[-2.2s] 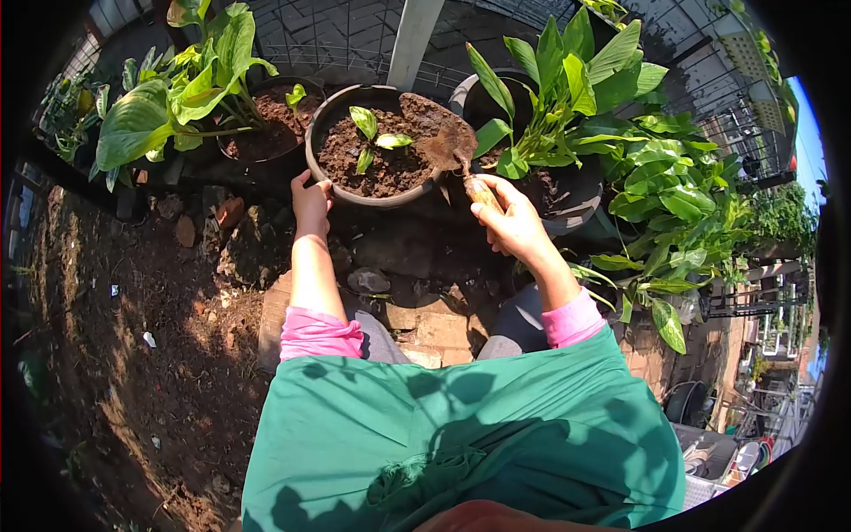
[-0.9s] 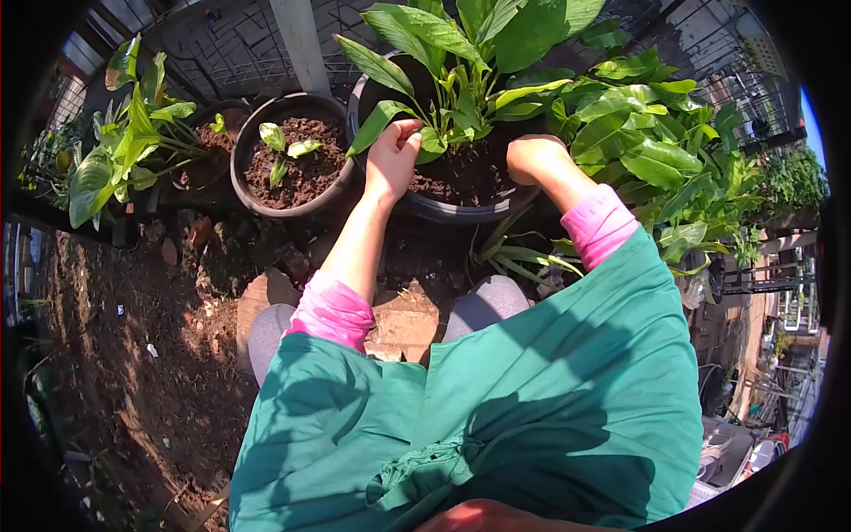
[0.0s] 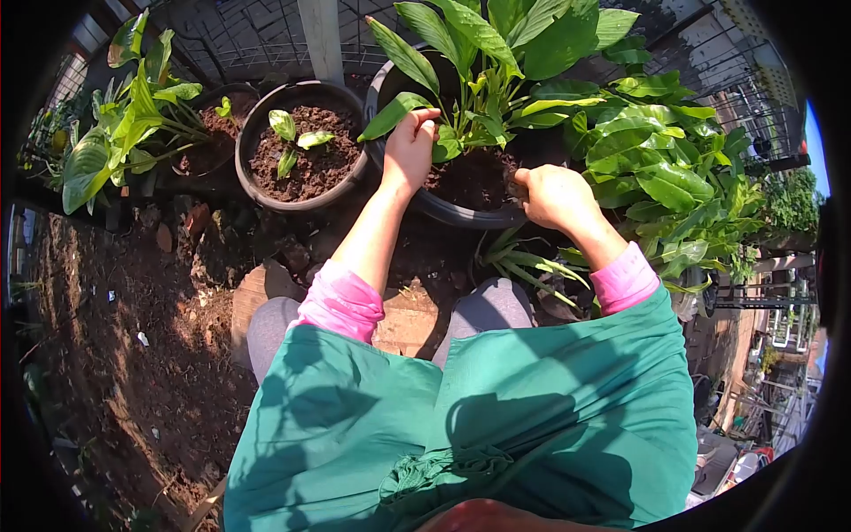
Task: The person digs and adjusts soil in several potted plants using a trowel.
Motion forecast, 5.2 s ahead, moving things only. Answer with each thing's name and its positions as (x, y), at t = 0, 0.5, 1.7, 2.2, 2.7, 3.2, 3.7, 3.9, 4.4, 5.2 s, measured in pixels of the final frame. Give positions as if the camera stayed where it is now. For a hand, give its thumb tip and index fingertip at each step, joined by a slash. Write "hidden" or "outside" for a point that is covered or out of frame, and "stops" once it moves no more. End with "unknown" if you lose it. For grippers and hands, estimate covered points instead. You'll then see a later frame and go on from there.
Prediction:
garden trowel with wooden handle: (515, 180) (554, 167) (552, 173) (563, 167) (549, 169) (334, 135) (215, 135) (218, 135) (235, 124) (225, 102)
left hand: (429, 123)/(436, 116) (446, 134)/(448, 126) (441, 139)/(446, 129) (449, 142)/(453, 132) (216, 147)/(210, 145) (224, 156)/(211, 183) (224, 162)/(214, 177) (211, 171)/(206, 179) (195, 179)/(189, 186) (207, 180)/(191, 190)
right hand: (532, 198)/(520, 188) (575, 175)/(571, 167) (548, 192)/(559, 176) (542, 191)/(561, 176) (538, 186)/(561, 178) (320, 219)/(350, 182) (222, 171)/(234, 142) (224, 177)/(237, 147) (234, 167)/(248, 147) (234, 110)/(238, 92)

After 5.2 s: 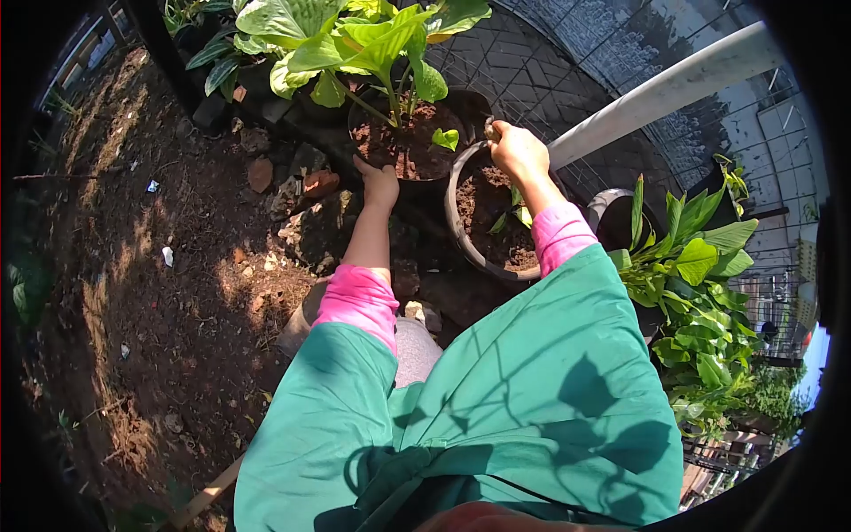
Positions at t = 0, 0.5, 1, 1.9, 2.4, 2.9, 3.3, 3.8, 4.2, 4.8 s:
garden trowel with wooden handle: (481, 122) (469, 118) (475, 109) (483, 128) (468, 129) (484, 129) (482, 130) (475, 126) (401, 128) (479, 120)
right hand: (490, 141)/(497, 125) (477, 130)/(479, 114) (487, 118)/(486, 108) (500, 165)/(499, 148) (473, 146)/(477, 133) (486, 164)/(495, 145) (487, 157)/(495, 141) (489, 140)/(491, 126) (437, 139)/(422, 135) (497, 145)/(487, 124)

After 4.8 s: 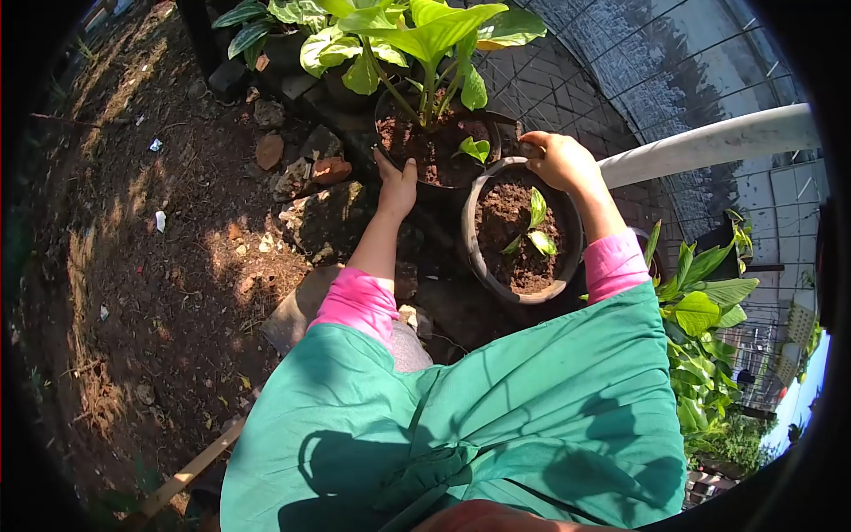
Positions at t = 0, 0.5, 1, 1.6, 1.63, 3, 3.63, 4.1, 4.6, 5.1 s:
garden trowel with wooden handle: (515, 137) (513, 136) (499, 165) (526, 157) (528, 156) (500, 142) (520, 149) (468, 175) (458, 180) (478, 158)
dark pot with broad-leaved plant: (433, 138) (431, 138) (446, 134) (452, 136) (452, 135) (444, 133) (440, 135) (441, 135) stops
left hand: (411, 159)/(372, 150) (408, 163)/(373, 153) (393, 134)/(363, 129) (402, 158)/(370, 126) (401, 158)/(370, 126) (395, 139)/(375, 119) stops
right hand: (528, 166)/(521, 142) (521, 161)/(525, 142) (494, 192)/(505, 174) (527, 180)/(531, 170) (529, 178)/(532, 170) (499, 149)/(501, 161) (534, 182)/(536, 163) (493, 211)/(487, 193) (461, 218)/(464, 198) (507, 183)/(501, 183)

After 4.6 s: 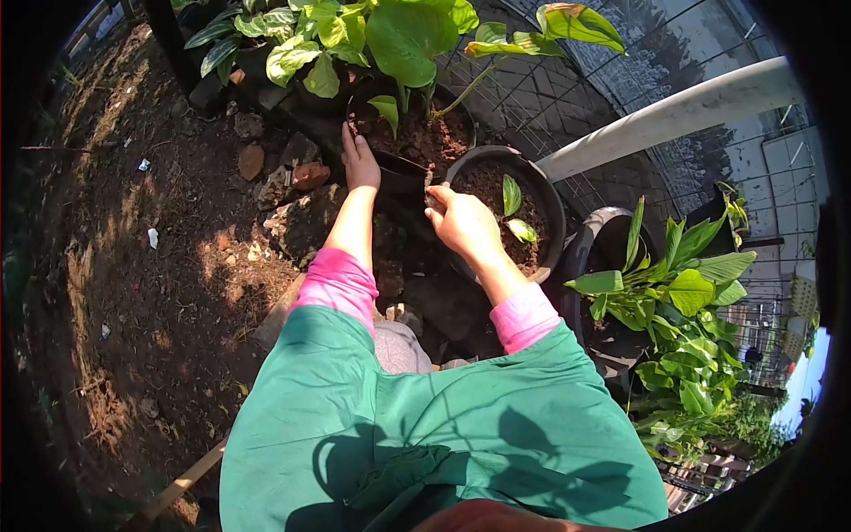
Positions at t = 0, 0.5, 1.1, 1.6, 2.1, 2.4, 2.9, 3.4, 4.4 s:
garden trowel with wooden handle: (424, 173) (443, 149) (515, 182) (481, 162) (516, 181) (505, 155) (513, 160) (644, 204) (724, 473)
dark pot with broad-leaved plant: (411, 128) (410, 129) (408, 129) (407, 130) (406, 129) (407, 128) (422, 130) (439, 130) (439, 130)
left hand: (360, 137)/(343, 124) (360, 136)/(343, 123) (361, 136)/(344, 122) (362, 136)/(343, 121) (362, 135)/(343, 121) (362, 135)/(343, 122) (361, 136)/(343, 120) (360, 129)/(323, 133) (525, 179)/(401, 229)
right hand: (429, 210)/(433, 191) (473, 171)/(469, 172) (552, 170)/(556, 194) (511, 218)/(498, 188) (552, 251)/(540, 216) (538, 206)/(525, 176) (528, 210)/(527, 181) (655, 250)/(646, 215) (718, 496)/(710, 483)

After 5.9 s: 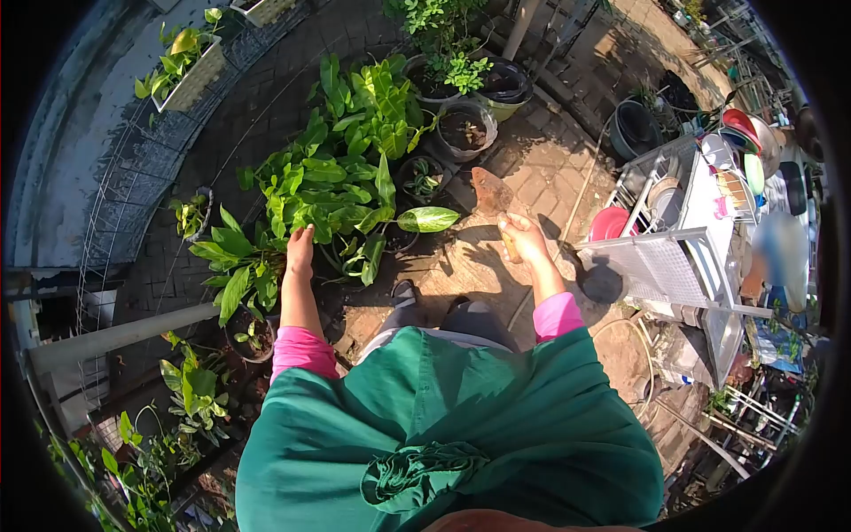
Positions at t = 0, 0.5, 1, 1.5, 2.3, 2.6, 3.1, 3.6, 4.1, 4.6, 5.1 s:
garden trowel with wooden handle: (499, 207) (549, 176) (536, 143) (496, 122) (468, 113) (472, 119) (472, 124) (480, 119) (477, 117) stops
left hand: (310, 225)/(303, 226) (393, 187)/(384, 192) (457, 137)/(443, 144) (454, 127)/(438, 135) (438, 143)/(429, 147) (439, 138)/(435, 136) stops
right hand: (500, 223)/(503, 217) (554, 191)/(551, 194) (541, 156)/(541, 156) (506, 137)/(507, 130) (483, 113)/(473, 110) (494, 120)/(483, 118) (495, 124)/(482, 122) (486, 124)/(484, 121) (493, 120)/(481, 114) stops

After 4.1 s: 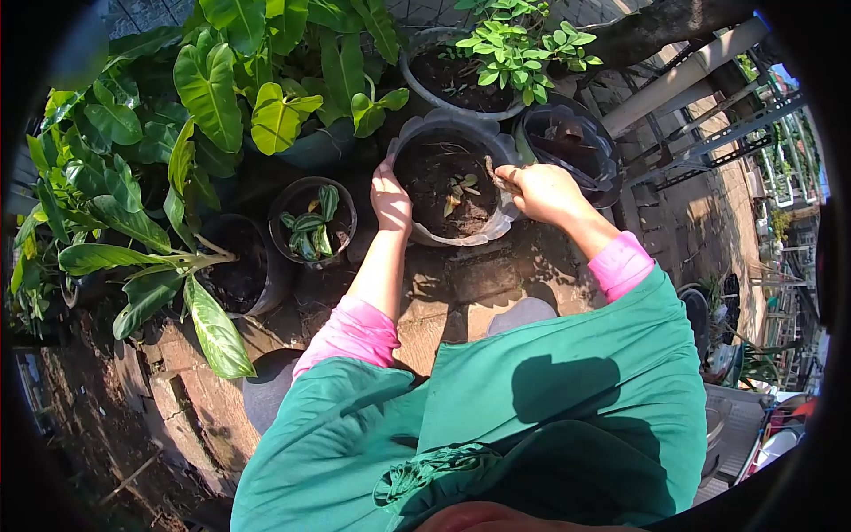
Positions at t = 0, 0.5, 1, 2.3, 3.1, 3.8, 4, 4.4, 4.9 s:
garden trowel with wooden handle: (491, 170) (508, 165) (493, 161) (493, 220) (445, 226) (436, 208) (433, 209) (439, 196) (492, 206)
right hand: (519, 198)/(502, 172) (524, 180)/(523, 174) (520, 181)/(518, 174) (504, 201)/(517, 191) (460, 221)/(473, 242) (450, 205)/(443, 224) (454, 209)/(439, 226) (454, 192)/(440, 207) (518, 229)/(516, 245)

